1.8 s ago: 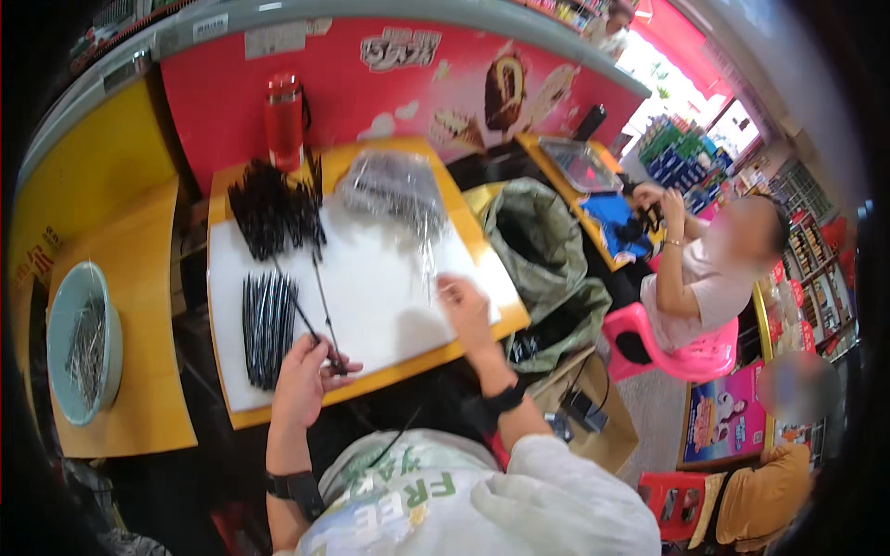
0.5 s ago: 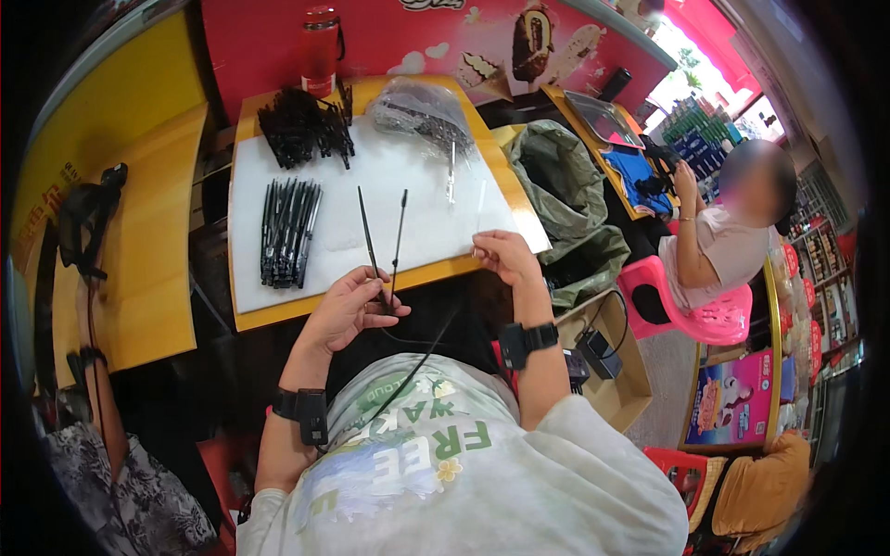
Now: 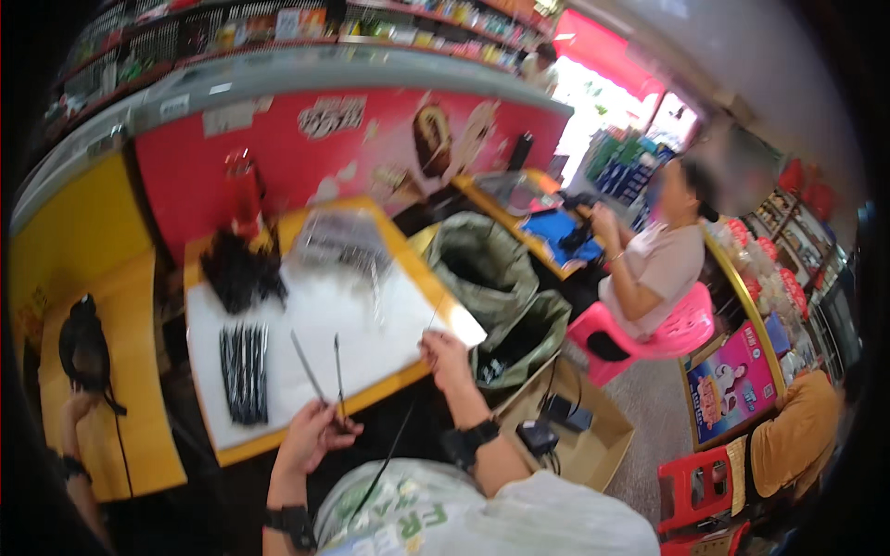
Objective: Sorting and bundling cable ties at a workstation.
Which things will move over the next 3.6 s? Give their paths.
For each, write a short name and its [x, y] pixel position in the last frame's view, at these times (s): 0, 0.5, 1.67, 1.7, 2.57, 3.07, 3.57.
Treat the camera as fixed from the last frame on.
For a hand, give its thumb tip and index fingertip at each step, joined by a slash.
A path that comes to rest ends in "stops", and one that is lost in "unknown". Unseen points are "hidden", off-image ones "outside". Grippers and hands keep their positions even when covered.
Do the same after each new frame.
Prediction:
hinged two-pronged black plastic tie: [335, 406] [332, 404] [323, 403] [322, 401] [325, 406] [322, 409] [316, 402]
left hand: [331, 405]/[337, 408] [324, 401]/[331, 400] [319, 400]/[325, 398] [318, 401]/[324, 399] [318, 401]/[325, 399] [317, 404]/[321, 402] [309, 397]/[314, 396]
right hand: [427, 332]/[424, 332] [479, 293]/[475, 295] [466, 276]/[466, 277] [465, 275]/[464, 276] [493, 261]/[493, 260] [579, 282]/[574, 283] [512, 271]/[512, 274]

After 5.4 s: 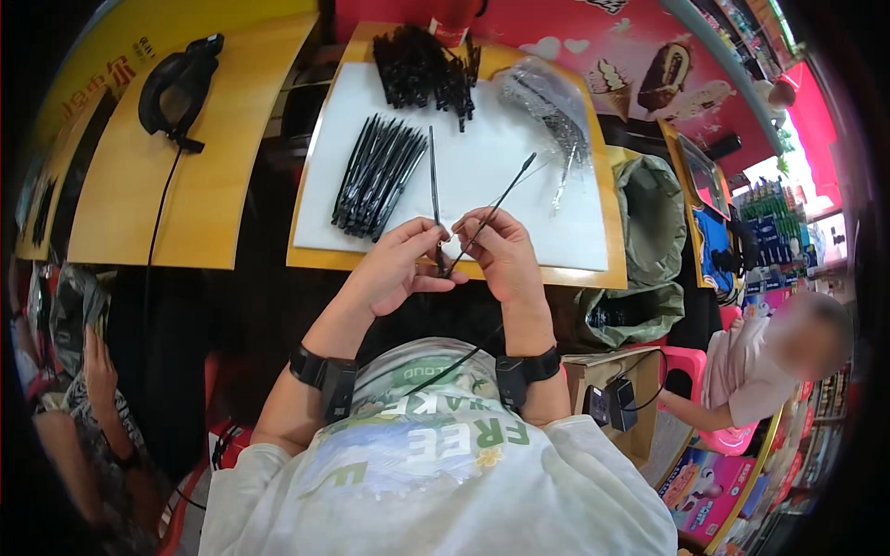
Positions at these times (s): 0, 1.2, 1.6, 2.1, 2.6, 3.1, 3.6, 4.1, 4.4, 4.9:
left hand: [436, 227]/[446, 236] [431, 223]/[445, 233] [434, 227]/[446, 236] [437, 249]/[439, 242] [438, 243]/[443, 235] [449, 258]/[451, 254] [451, 261]/[450, 260] [344, 195]/[340, 179] [340, 176]/[329, 162] [366, 174]/[328, 148]
right hand: [471, 220]/[466, 214] [459, 228]/[453, 229] [460, 230]/[454, 231] [454, 228]/[449, 227] [473, 231]/[464, 217] [483, 230]/[471, 225] [474, 223]/[475, 213] [645, 252]/[651, 254] [655, 275]/[643, 272] [681, 227]/[676, 219]

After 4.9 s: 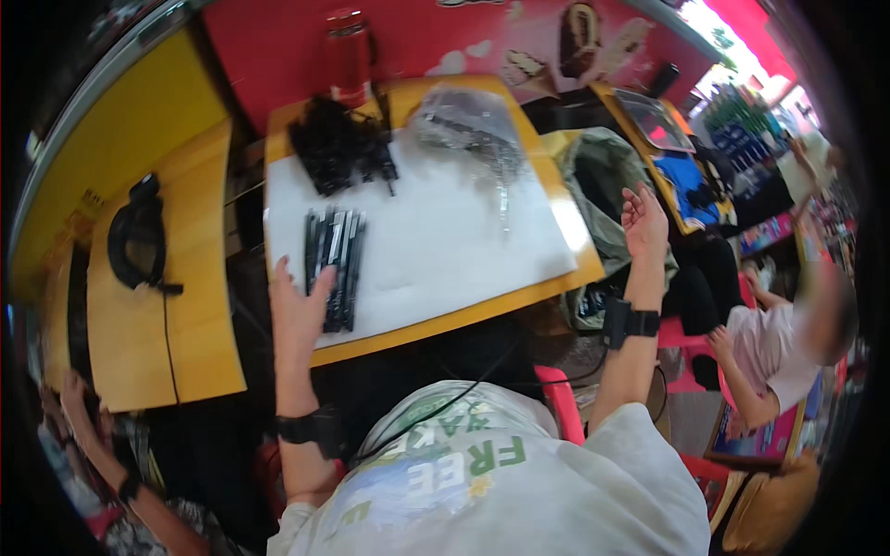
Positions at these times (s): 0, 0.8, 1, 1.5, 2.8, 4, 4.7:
small neat bundle of black ties: [335, 268] [320, 256] [315, 258] [349, 240] [629, 291] hidden hidden
left hand: [321, 270]/[282, 257] [332, 285]/[300, 259] [313, 285]/[299, 271] [358, 282]/[335, 259] [323, 274]/[317, 258] [492, 235]/[477, 232] [502, 197]/[499, 206]
right hand: [639, 191]/[631, 183] [383, 268]/[373, 263] [377, 275]/[366, 272] [337, 261]/[339, 232] [616, 288]/[617, 290] [522, 247]/[518, 250] [500, 221]/[508, 220]

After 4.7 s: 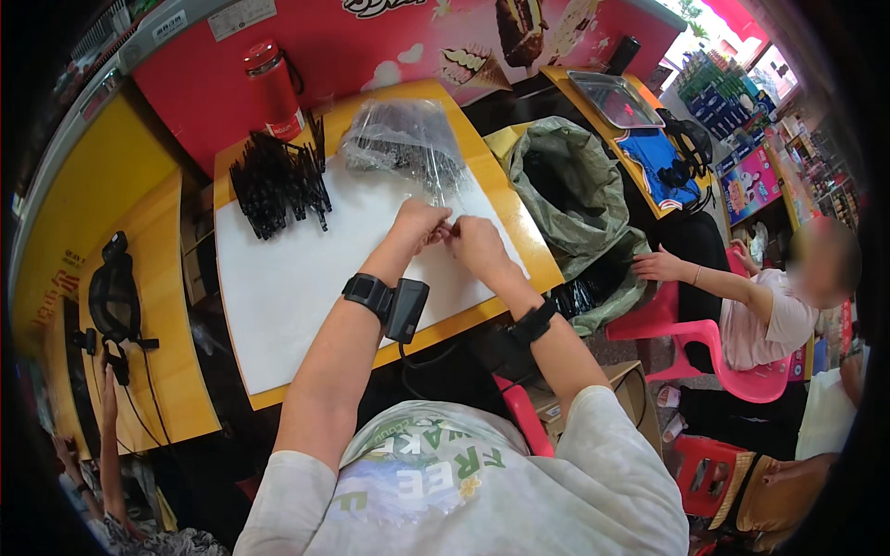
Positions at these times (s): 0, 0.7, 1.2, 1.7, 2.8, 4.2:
large loose bunch of black ties: [280, 181] [280, 181] [280, 181] [280, 181] [307, 182] [265, 194]
left hand: [447, 211]/[445, 221] [431, 229]/[433, 232] [409, 212]/[435, 234] [399, 176]/[437, 197] [250, 172]/[255, 184] [248, 185]/[263, 182]
right hand: [448, 236]/[457, 233] [457, 234]/[467, 235] [448, 199]/[453, 205] [485, 174]/[489, 176] [314, 122]/[330, 128] [262, 174]/[290, 166]

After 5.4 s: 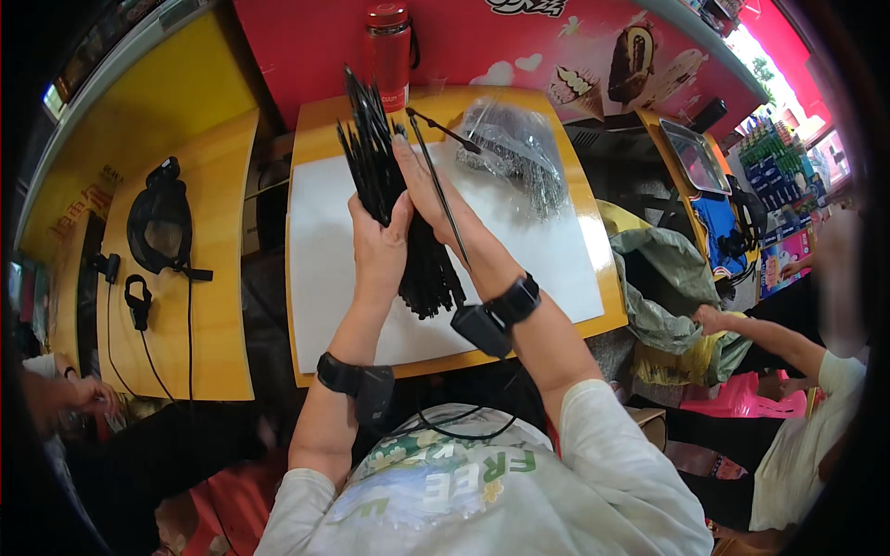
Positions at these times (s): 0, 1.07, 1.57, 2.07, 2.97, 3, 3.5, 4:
large loose bunch of black ties: [396, 208] [410, 258] [409, 232] [409, 232] [394, 233] [395, 233] [426, 223] [408, 190]
single black plastic tie: [421, 139] hidden [731, 415] hidden hidden hidden hidden hidden
left hand: [404, 198]/[381, 188] [414, 244]/[374, 220] [372, 205]/[349, 201] [381, 199]/[346, 199] [396, 175]/[378, 203] [396, 173]/[380, 197] [428, 251]/[408, 201] [428, 227]/[407, 184]
right hand: [403, 144]/[388, 170] [417, 130]/[418, 132] [724, 402]/[721, 403] [749, 292]/[747, 282] [404, 184]/[416, 203] [402, 183]/[415, 197] [414, 282]/[448, 196] [395, 262]/[457, 187]

